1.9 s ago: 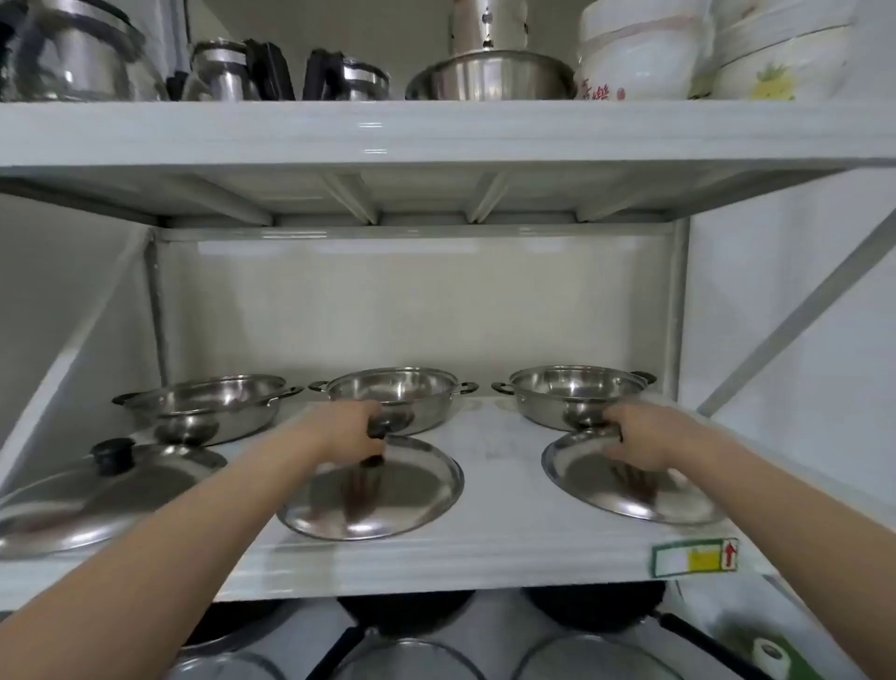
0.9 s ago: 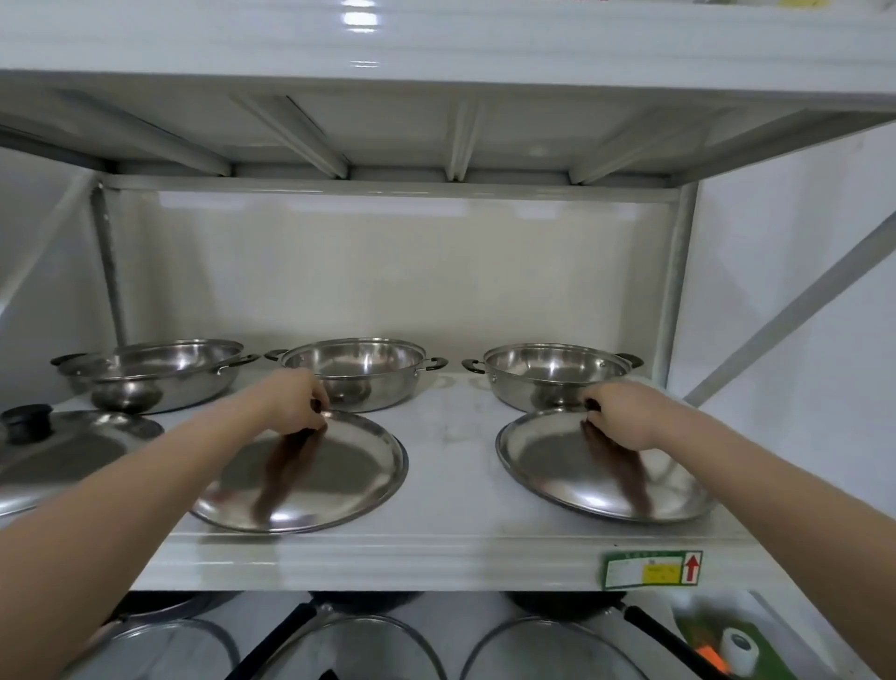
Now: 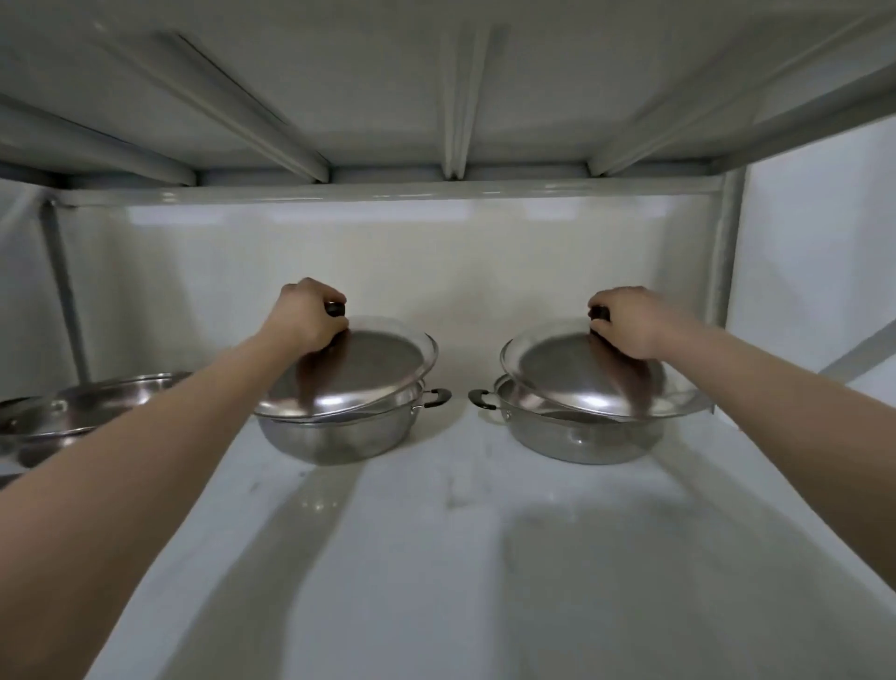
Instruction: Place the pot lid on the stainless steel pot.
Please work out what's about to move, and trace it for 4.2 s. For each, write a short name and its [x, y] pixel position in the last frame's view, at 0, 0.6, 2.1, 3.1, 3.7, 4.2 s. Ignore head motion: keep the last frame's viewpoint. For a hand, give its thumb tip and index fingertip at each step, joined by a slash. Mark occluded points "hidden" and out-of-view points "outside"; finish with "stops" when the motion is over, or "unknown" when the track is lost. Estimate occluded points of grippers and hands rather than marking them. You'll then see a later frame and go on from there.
steel lid with black knob: [344, 367] [348, 388] [340, 390] stops
steel lid with black knob: [602, 369] [596, 394] [571, 383] stops
left hand: [341, 316]/[340, 302] [346, 344]/[347, 331] [349, 330]/[353, 306] outside/[39, 524] outside outside
right hand: [595, 315]/[595, 307] [580, 343]/[578, 337] [557, 343]/[562, 324] [291, 562]/[308, 497] [61, 530]/[93, 469] [69, 468]/[114, 440]

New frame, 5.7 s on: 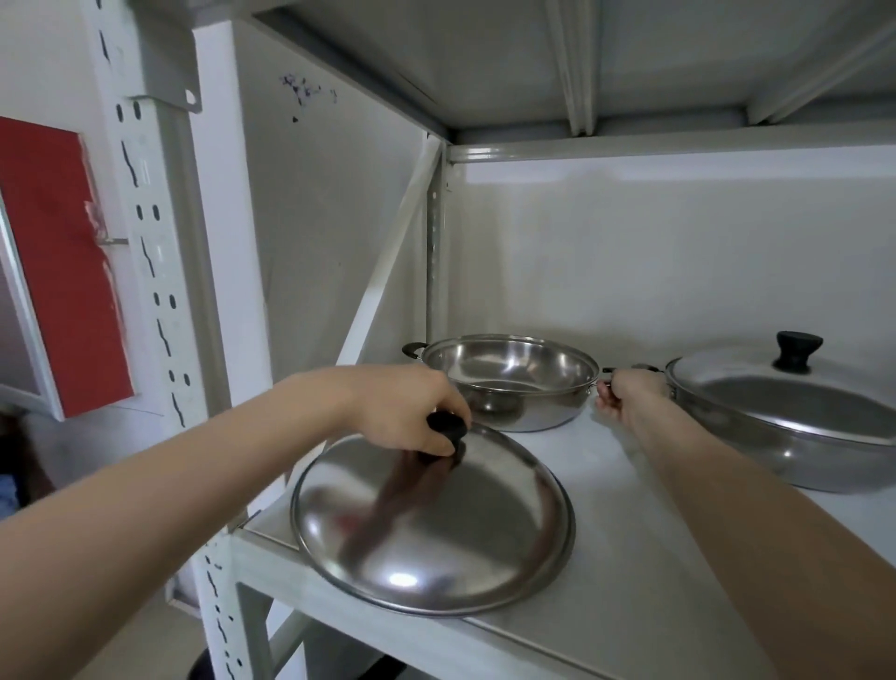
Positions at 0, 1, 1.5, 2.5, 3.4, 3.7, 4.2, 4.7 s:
steel lid with black knob: [431, 512] [522, 335] [516, 355] [513, 359] stops
left hand: [457, 446]/[474, 425] [523, 293]/[519, 285] [519, 317]/[519, 312] [521, 324]/[520, 322] [527, 317]/[525, 291] [517, 292]/[510, 253] [510, 384]/[506, 302] [438, 471]/[444, 388]
right hand: [618, 390]/[607, 378] [617, 387]/[610, 379] [616, 393]/[598, 372] [617, 392]/[614, 376] [612, 377]/[603, 387] [632, 376]/[646, 394] [635, 423]/[629, 347] [595, 478]/[587, 393]

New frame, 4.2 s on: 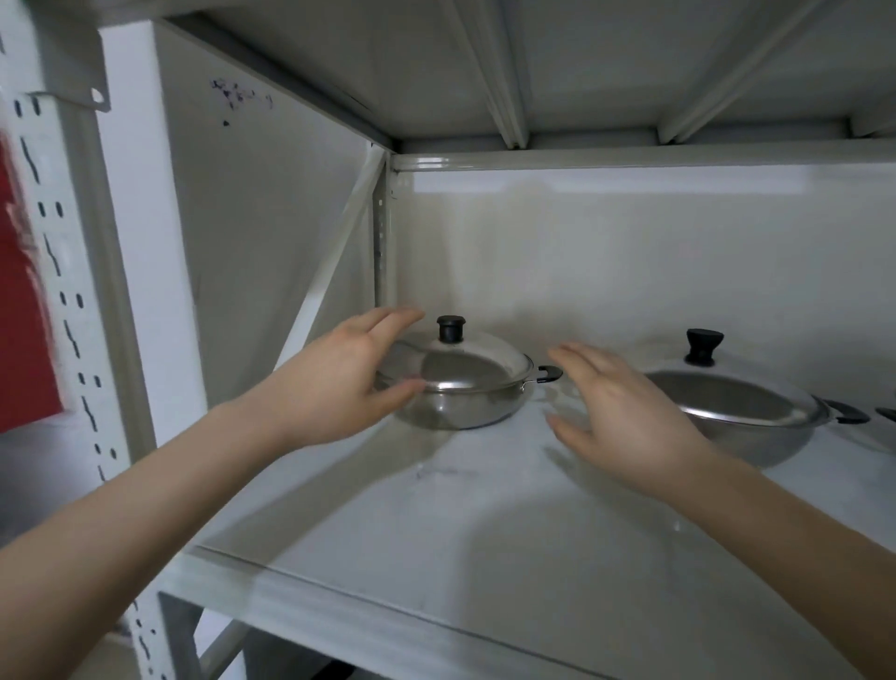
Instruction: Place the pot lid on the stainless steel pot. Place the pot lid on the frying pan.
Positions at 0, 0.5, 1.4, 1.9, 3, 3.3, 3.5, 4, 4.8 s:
glass lid with reddish-brown knob: hidden outside outside outside outside outside outside outside [436, 565]
left hand: [429, 377]/[427, 301] [356, 462]/[367, 383] outside outside outside/[318, 678] outside/[318, 674] outside/[318, 671] outside outside/[324, 646]
right hand: [548, 412]/[545, 342] [502, 462]/[498, 384] outside outside outside outside outside outside [447, 550]/[469, 551]

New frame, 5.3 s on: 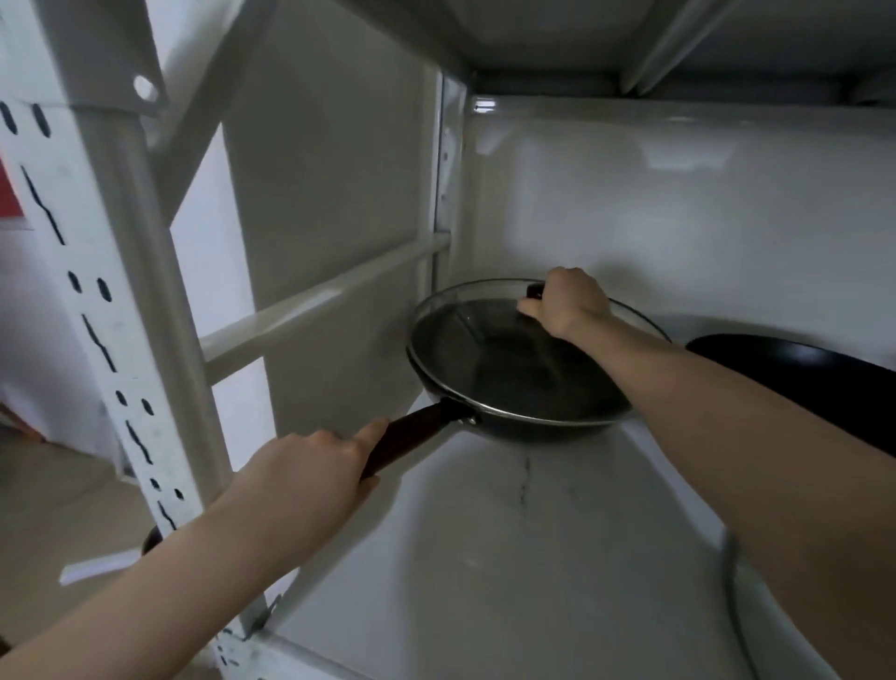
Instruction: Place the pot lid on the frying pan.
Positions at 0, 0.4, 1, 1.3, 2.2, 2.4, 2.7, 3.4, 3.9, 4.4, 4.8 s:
glass lid with black stand handle: [777, 631] [777, 631] [777, 631] [777, 631] [777, 631] [777, 631] [777, 631] [777, 631] outside outside hidden
left hand: [387, 456]/[400, 397] [388, 454]/[402, 397] [388, 455]/[406, 394] [387, 460]/[405, 399] [390, 447]/[403, 391] [396, 443]/[394, 397] [487, 448]/[476, 403] outside/[819, 474] outside/[861, 523] [840, 560]/[840, 487] [825, 553]/[830, 478]
right hand: [519, 300]/[545, 303] [518, 314]/[543, 318] [515, 312]/[541, 315] [512, 313]/[537, 317] [537, 323]/[568, 303] [584, 364]/[609, 319] [693, 440]/[703, 350] outside outside outside unknown

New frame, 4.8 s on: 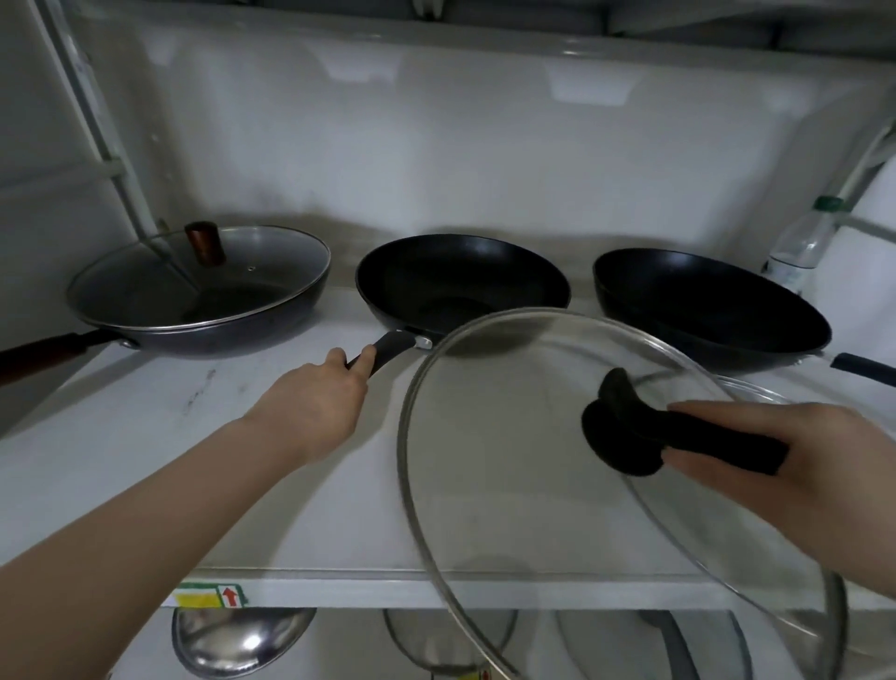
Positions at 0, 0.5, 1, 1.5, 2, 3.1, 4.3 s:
glass lid with black stand handle: [609, 491] [535, 246] [469, 282] [463, 286] [464, 286] [461, 278] [461, 278]
glass lid with brown knob: [756, 498] [756, 498] [756, 498] [756, 498] [756, 498] [756, 498] [851, 517]
left hand: [346, 385]/[365, 334] [359, 379]/[367, 334] [351, 376]/[365, 330] [343, 380]/[363, 326] [348, 383]/[366, 326] [514, 408]/[476, 375] [811, 431]/[770, 407]
right hand: [662, 462]/[650, 427] [584, 209]/[596, 201] [481, 245]/[503, 236] [465, 249]/[492, 235] [477, 244]/[491, 244] [716, 414]/[695, 352] outside

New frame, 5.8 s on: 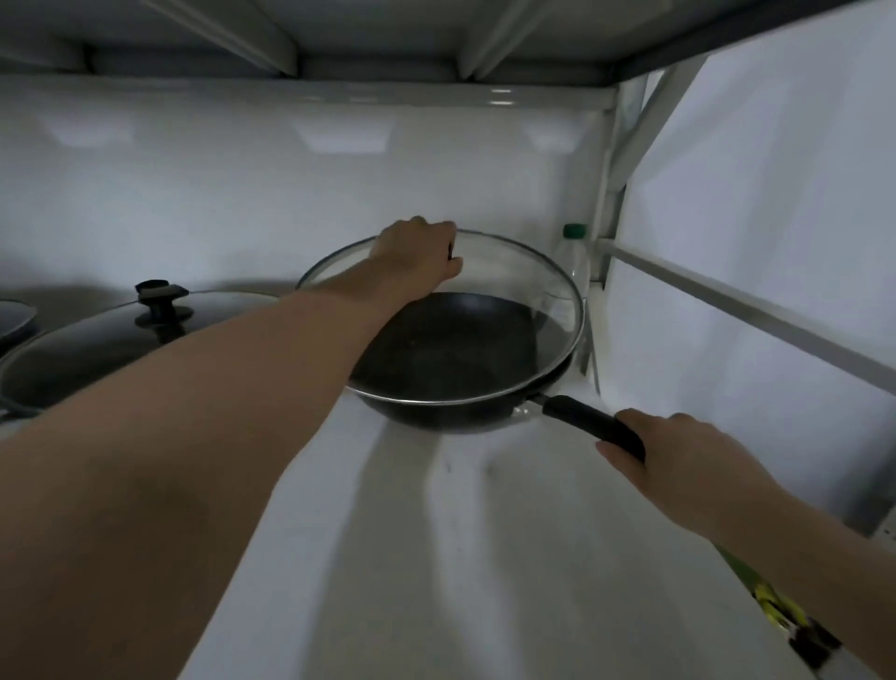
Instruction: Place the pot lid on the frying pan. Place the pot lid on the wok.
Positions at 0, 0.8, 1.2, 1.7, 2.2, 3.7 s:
glass lid with brown knob: [445, 315] [455, 348] [456, 353] [451, 349] stops
left hand: [460, 254]/[439, 246] [470, 298]/[454, 296] [468, 303]/[452, 303] [462, 313]/[461, 272] [318, 415]/[322, 346] outside
right hand: [599, 431]/[621, 440] [596, 435]/[618, 445] [596, 433]/[616, 442] [596, 427]/[617, 427] [458, 450]/[463, 347] outside

